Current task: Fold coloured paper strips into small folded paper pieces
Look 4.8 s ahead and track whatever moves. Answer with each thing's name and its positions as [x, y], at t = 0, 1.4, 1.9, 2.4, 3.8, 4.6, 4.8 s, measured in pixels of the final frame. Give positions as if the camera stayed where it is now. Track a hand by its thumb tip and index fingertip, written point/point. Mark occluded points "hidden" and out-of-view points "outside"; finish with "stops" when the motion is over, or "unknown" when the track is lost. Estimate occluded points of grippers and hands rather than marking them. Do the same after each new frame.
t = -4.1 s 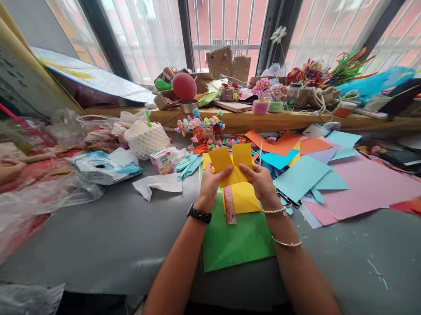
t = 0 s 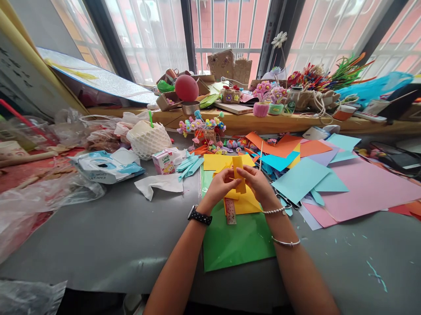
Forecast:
small yellow paper rectangle: [239, 174] [241, 180] [242, 180] [241, 179] [230, 170] stops
left hand: [243, 181]/[240, 175] [244, 180]/[243, 181] [245, 180]/[245, 180] [243, 180]/[243, 181] [233, 172]/[231, 172] stops

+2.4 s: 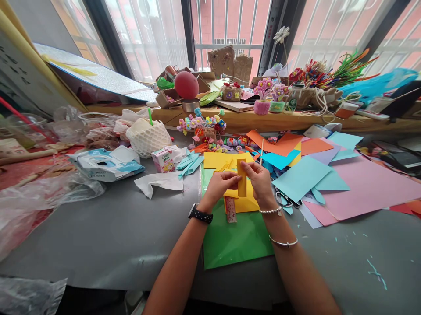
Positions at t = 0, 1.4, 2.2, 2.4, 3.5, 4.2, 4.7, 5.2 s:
small yellow paper rectangle: [241, 178] [231, 169] [230, 168] [230, 168] [229, 163] [228, 167] [237, 176] [236, 179]
left hand: [243, 178]/[243, 179] [233, 170]/[232, 170] [230, 167]/[231, 169] [232, 169]/[231, 171] [234, 172]/[231, 172] [229, 167]/[226, 169] [239, 177]/[235, 177] [237, 174]/[234, 175]
right hand: [243, 163]/[241, 169] [235, 170]/[235, 174] [234, 172]/[234, 176] [235, 171]/[235, 175] [235, 173]/[235, 176] [232, 176]/[233, 180] [239, 168]/[237, 171] [238, 169]/[237, 171]

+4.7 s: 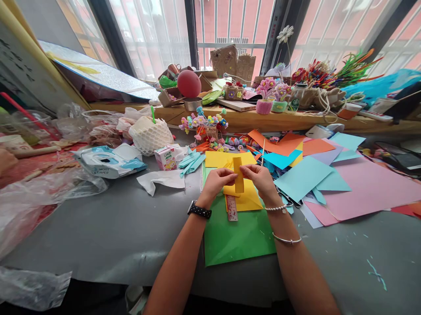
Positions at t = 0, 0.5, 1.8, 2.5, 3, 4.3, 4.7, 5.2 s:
small yellow paper rectangle: [238, 175] [238, 178] [246, 183] [246, 180] [235, 174] [229, 165] stops
left hand: [241, 175]/[237, 176] [239, 173]/[236, 174] [239, 173]/[236, 175] [236, 170]/[234, 172] [226, 163]/[225, 164] [231, 168]/[228, 169] [234, 171]/[231, 172] [233, 170]/[230, 173]

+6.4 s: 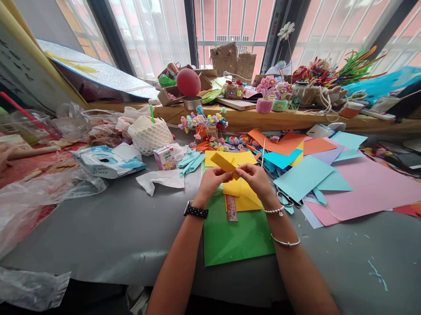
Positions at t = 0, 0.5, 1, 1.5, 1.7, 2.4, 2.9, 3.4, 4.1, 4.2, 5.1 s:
small yellow paper rectangle: [225, 164] [231, 171] [231, 171] [237, 166] [239, 160] [235, 166] [238, 159] [238, 163] [237, 174] [236, 176] [230, 176]
left hand: [235, 173]/[233, 175] [232, 171]/[233, 171] [232, 172]/[234, 171] [221, 167]/[223, 167] [219, 164]/[220, 161] [223, 167]/[225, 167] [216, 163]/[217, 160] [239, 176]/[234, 164] [239, 175]/[238, 174] [240, 175]/[239, 174] [229, 166]/[231, 169]
right hand: [237, 170]/[237, 173] [236, 171]/[234, 171] [237, 171]/[235, 171] [253, 163]/[250, 164] [253, 163]/[250, 164] [248, 164]/[246, 165] [250, 164]/[248, 165] [239, 168]/[238, 167] [242, 166]/[241, 164] [242, 166]/[241, 159] [240, 170]/[229, 158]

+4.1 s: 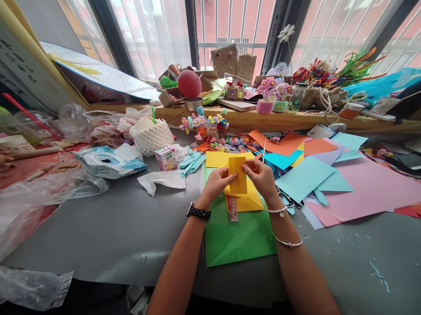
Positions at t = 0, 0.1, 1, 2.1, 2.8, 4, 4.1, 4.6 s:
small yellow paper rectangle: [237, 175] [237, 176] [231, 177] [232, 182] [233, 183] [230, 181] [230, 182] [233, 158]
left hand: [239, 175]/[239, 175] [240, 175]/[240, 174] [230, 166]/[232, 169] [238, 174]/[237, 177] [239, 174]/[237, 179] [237, 173]/[229, 181] [238, 175]/[234, 181] [237, 169]/[234, 169]
right hand: [243, 167]/[241, 164] [243, 166]/[242, 160] [241, 171]/[230, 159] [241, 168]/[239, 171] [242, 167]/[240, 170] [239, 169]/[241, 176] [239, 170]/[240, 174] [246, 163]/[249, 167]

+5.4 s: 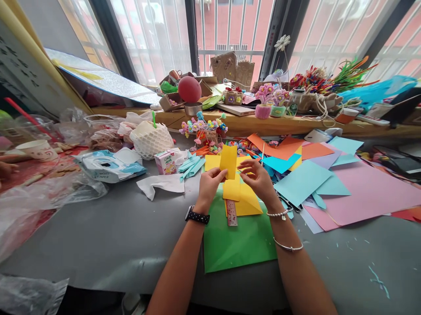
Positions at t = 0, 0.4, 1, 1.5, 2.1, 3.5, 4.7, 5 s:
small yellow paper rectangle: [228, 162] [234, 163] [234, 161] [231, 162] [230, 160] [218, 165] [221, 167] [222, 168]
left hand: [229, 170]/[229, 174] [233, 174]/[226, 164] [237, 177]/[227, 164] [238, 179]/[230, 166] [238, 179]/[229, 168] [233, 174]/[229, 169] [235, 177]/[228, 167] [235, 177]/[228, 169]
right hand: [241, 174]/[239, 164] [237, 179]/[234, 178] [238, 172]/[239, 174] [237, 173]/[238, 174] [238, 172]/[237, 176] [233, 176]/[235, 181] [235, 176]/[235, 181] [235, 177]/[237, 178]

